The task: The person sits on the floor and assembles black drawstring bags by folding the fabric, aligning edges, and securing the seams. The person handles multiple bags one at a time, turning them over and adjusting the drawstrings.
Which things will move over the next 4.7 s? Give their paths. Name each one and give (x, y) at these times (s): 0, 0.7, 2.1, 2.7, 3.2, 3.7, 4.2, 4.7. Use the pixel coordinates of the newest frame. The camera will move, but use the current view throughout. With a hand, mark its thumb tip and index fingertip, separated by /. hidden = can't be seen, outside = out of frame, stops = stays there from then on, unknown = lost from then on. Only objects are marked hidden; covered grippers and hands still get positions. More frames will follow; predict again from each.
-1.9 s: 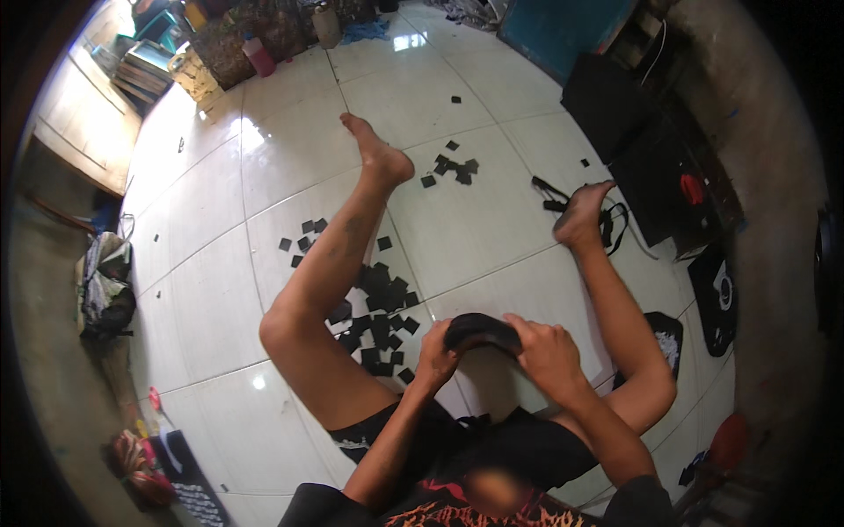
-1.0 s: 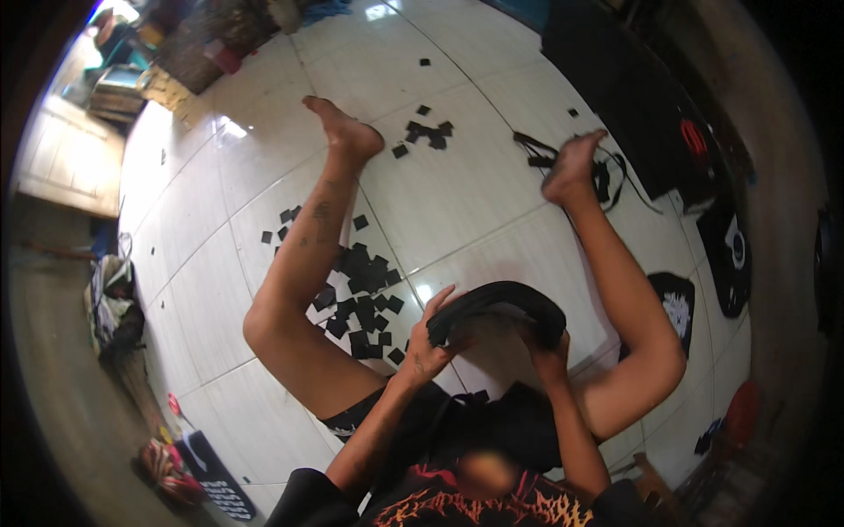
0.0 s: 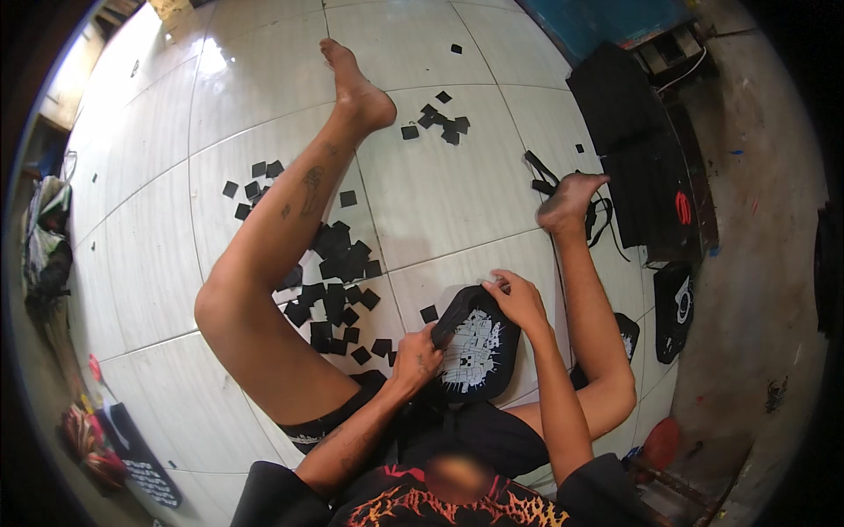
stack of black fabric panels with white print: (475, 347) (474, 344) (416, 177) (443, 192) stops
stack of black fabric panels with white print: (625, 337) (625, 337) (625, 337) (625, 337) (619, 357) (637, 356) (647, 299) (493, 365)
left hand: (442, 346)/(436, 328) (444, 339)/(433, 323) (373, 182)/(388, 188) (417, 266)/(406, 264) (438, 319)/(428, 319) (444, 326)/(436, 325) (558, 299)/(546, 284) (433, 347)/(429, 337)
right hand: (488, 284)/(499, 274) (492, 274)/(492, 270) (640, 397)/(645, 389) (581, 389)/(576, 389) (595, 371)/(588, 368) (638, 365)/(637, 366) (630, 353)/(640, 340) (548, 372)/(516, 361)

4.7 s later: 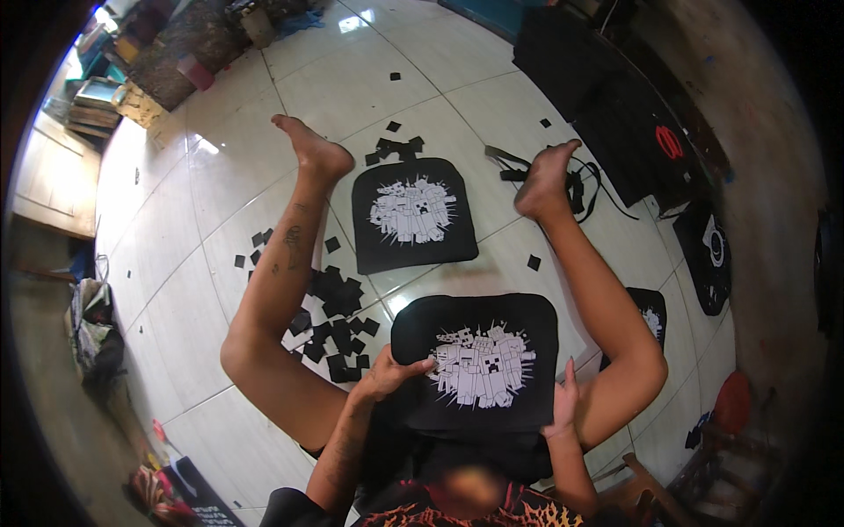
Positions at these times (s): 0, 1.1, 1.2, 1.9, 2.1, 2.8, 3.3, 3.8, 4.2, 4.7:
stack of black fabric panels with white print: (476, 365) (480, 300) (477, 303) (458, 348) (456, 352) (463, 383) (469, 401) (479, 372) (489, 374) (455, 362)
left hand: (433, 359)/(432, 350) (421, 308)/(444, 281) (415, 330)/(442, 305) (437, 319)/(416, 278) (435, 323)/(421, 294) (436, 369)/(436, 341) (449, 386)/(444, 368) (451, 362)/(459, 329) (443, 364)/(458, 333) (444, 378)/(465, 337)
right hand: (564, 361)/(528, 356) (533, 312)/(520, 284) (540, 329)/(524, 305) (460, 328)/(472, 282) (456, 328)/(453, 280) (480, 362)/(471, 344) (499, 380)/(480, 365) (514, 352)/(498, 315) (516, 359)/(499, 323) (511, 375)/(503, 350)

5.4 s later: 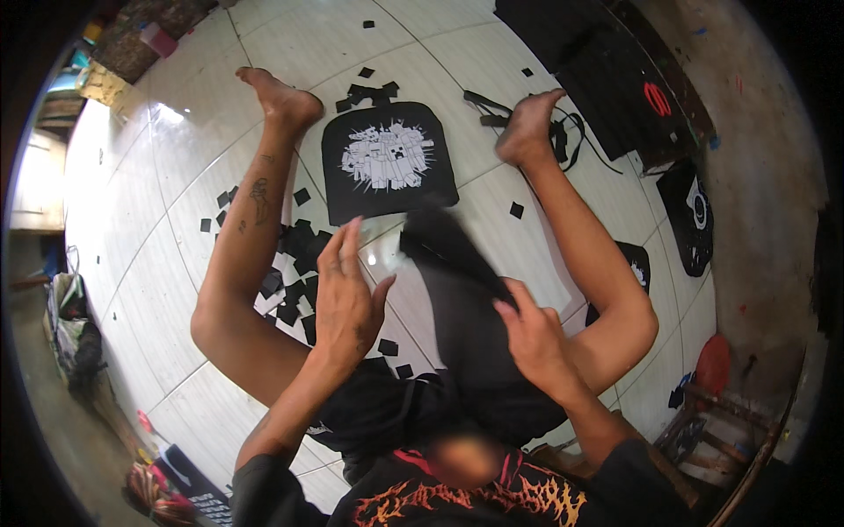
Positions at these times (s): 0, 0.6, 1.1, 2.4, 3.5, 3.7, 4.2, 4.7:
stack of black fabric panels with white print: (475, 310) (453, 310) (466, 266) (433, 281) (461, 270) (455, 266) (492, 263) (462, 281)
left hand: (390, 284)/(373, 233) (439, 318)/(419, 300) (425, 313)/(401, 266) (468, 311)/(412, 253) (478, 314)/(422, 253) (475, 302)/(401, 240) (436, 282)/(439, 252) (449, 317)/(430, 265)
right hand: (499, 308)/(503, 284) (468, 318)/(492, 300) (477, 313)/(482, 296) (403, 277)/(397, 167) (497, 251)/(461, 227) (498, 249)/(470, 229) (543, 263)/(549, 231) (497, 295)/(498, 274)

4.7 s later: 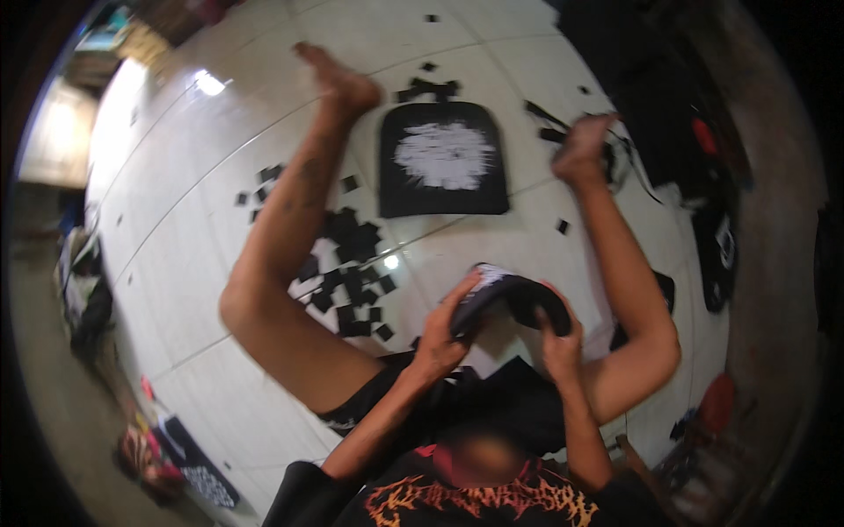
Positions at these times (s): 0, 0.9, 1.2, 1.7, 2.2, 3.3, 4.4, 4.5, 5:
stack of black fabric panels with white print: (506, 292) (488, 322) (488, 296) (498, 310) (535, 315) (470, 316) (452, 298) (471, 304) (475, 303)
left hand: (489, 326)/(479, 272) (503, 321)/(487, 278) (502, 332)/(494, 286) (506, 332)/(496, 285) (451, 333)/(418, 263) (440, 334)/(429, 321) (456, 328)/(450, 296) (452, 332)/(444, 300) (430, 305)/(457, 264)
right hand: (538, 310)/(541, 289) (446, 268)/(475, 176) (480, 332)/(487, 197) (531, 324)/(513, 280) (586, 309)/(588, 277) (512, 309)/(509, 298) (490, 321)/(518, 288) (497, 324)/(522, 297) (513, 328)/(526, 297)

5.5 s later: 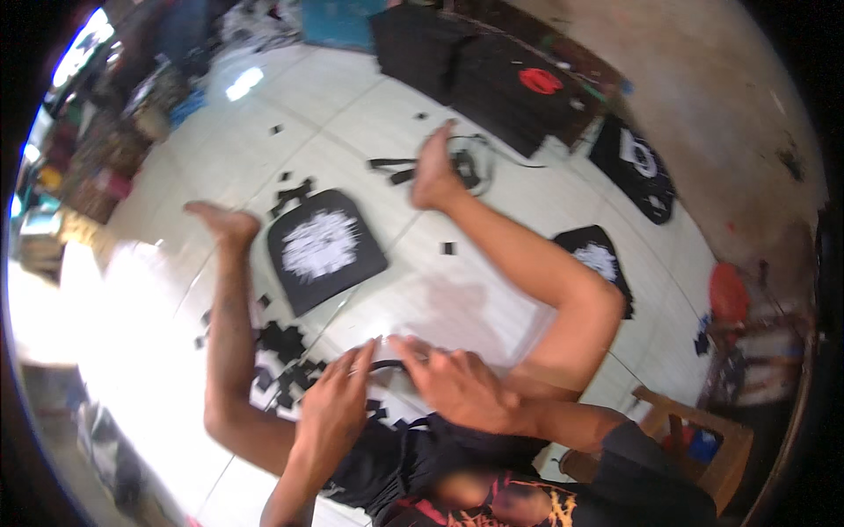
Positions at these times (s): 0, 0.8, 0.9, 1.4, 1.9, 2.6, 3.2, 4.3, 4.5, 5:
stack of black fabric panels with white print: (385, 368) (398, 313) (393, 296) (400, 344) (389, 301) (395, 332) (399, 343) (417, 324) (415, 350) (418, 358)
left hand: (352, 391)/(361, 341) (349, 325)/(291, 311) (333, 331)/(327, 320) (396, 356)/(385, 353) (372, 337)/(360, 316) (408, 349)/(378, 321) (410, 343)/(378, 316) (357, 336)/(404, 336) (386, 358)/(385, 358) (383, 361)/(380, 365)
right hand: (419, 372)/(403, 342) (436, 310)/(427, 286) (445, 294)/(435, 271) (423, 346)/(431, 337) (412, 305)/(408, 290) (425, 374)/(394, 306) (313, 336)/(290, 281) (458, 339)/(421, 316) (451, 390)/(434, 364) (447, 339)/(473, 318)

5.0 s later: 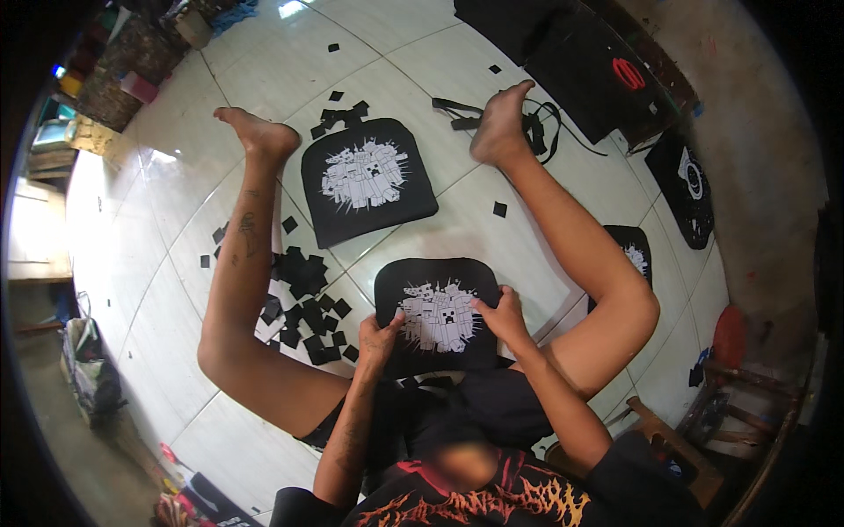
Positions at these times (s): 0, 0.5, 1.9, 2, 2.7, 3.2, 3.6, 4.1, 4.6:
stack of black fabric panels with white print: (438, 316) (436, 317) (433, 314) (430, 317) (370, 176) (372, 178) (376, 178) (386, 172) (384, 172)
left hand: (403, 313)/(397, 316) (401, 312)/(399, 316) (395, 316)/(384, 323) (389, 320)/(377, 325) (323, 181)/(316, 201) (326, 177)/(324, 192) (326, 178)/(314, 195) (332, 173)/(322, 181) (348, 181)/(312, 187)
right hand: (472, 303)/(501, 287) (473, 305)/(491, 292) (474, 299)/(486, 297) (478, 302)/(489, 299) (413, 149)/(420, 151) (417, 151)/(419, 157) (424, 148)/(439, 148) (432, 146)/(451, 144) (412, 155)/(432, 162)

